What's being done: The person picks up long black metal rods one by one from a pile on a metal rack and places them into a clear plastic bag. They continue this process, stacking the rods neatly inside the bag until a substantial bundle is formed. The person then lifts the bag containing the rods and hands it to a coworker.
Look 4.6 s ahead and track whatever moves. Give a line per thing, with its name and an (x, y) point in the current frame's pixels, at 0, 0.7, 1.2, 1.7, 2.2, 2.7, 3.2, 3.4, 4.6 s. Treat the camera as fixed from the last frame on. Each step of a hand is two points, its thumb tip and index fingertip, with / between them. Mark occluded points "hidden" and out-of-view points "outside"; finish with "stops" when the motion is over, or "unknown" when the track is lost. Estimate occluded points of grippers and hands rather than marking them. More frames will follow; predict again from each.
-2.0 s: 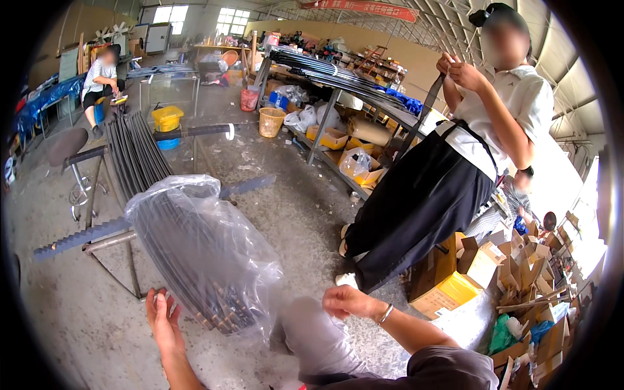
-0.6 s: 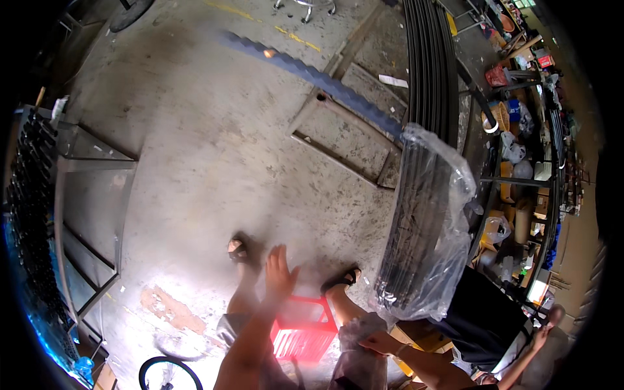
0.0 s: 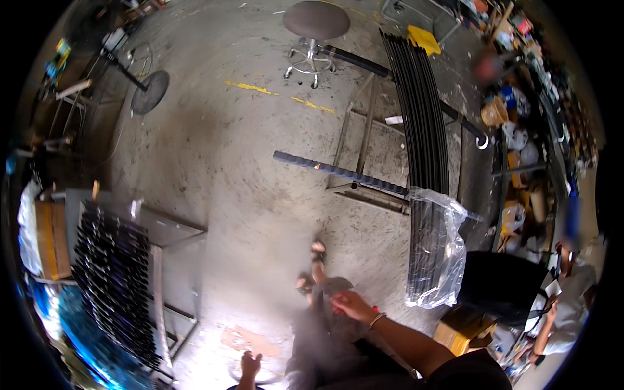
left hand: (261, 354)/(250, 351) (191, 268)/(187, 268) (150, 193)/(151, 196) (161, 168)/(162, 171) (163, 190)/(163, 193) (166, 187)/(167, 187) (217, 113)/(219, 113) (221, 116)/(223, 117) (228, 130)/(225, 130)
right hand: (335, 301)/(335, 304) (357, 143)/(374, 142) (340, 145)/(370, 148) (340, 139)/(370, 144) (347, 134)/(371, 138) (313, 281)/(322, 282) (258, 313)/(257, 315) (250, 306)/(250, 307) (263, 310)/(263, 309)

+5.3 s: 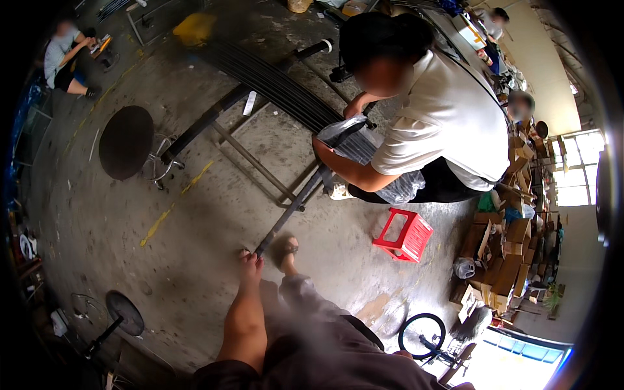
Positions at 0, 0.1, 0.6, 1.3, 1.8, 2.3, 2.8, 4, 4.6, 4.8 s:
left hand: (253, 252)/(250, 250) (248, 250)/(247, 249) (250, 249)/(249, 249) (225, 278)/(224, 276) (211, 296)/(210, 295) (204, 279)/(203, 282) (210, 285)/(209, 286) (213, 278)/(208, 275) (217, 282)/(211, 275) (215, 281)/(214, 282)
right hand: (392, 354)/(392, 355) (396, 341)/(395, 342) (393, 331)/(391, 333) (375, 317)/(374, 318) (358, 307)/(357, 307) (352, 302)/(351, 302) (349, 293)/(350, 293) (348, 293)/(348, 292) (348, 296)/(348, 295) (348, 298)/(348, 297)

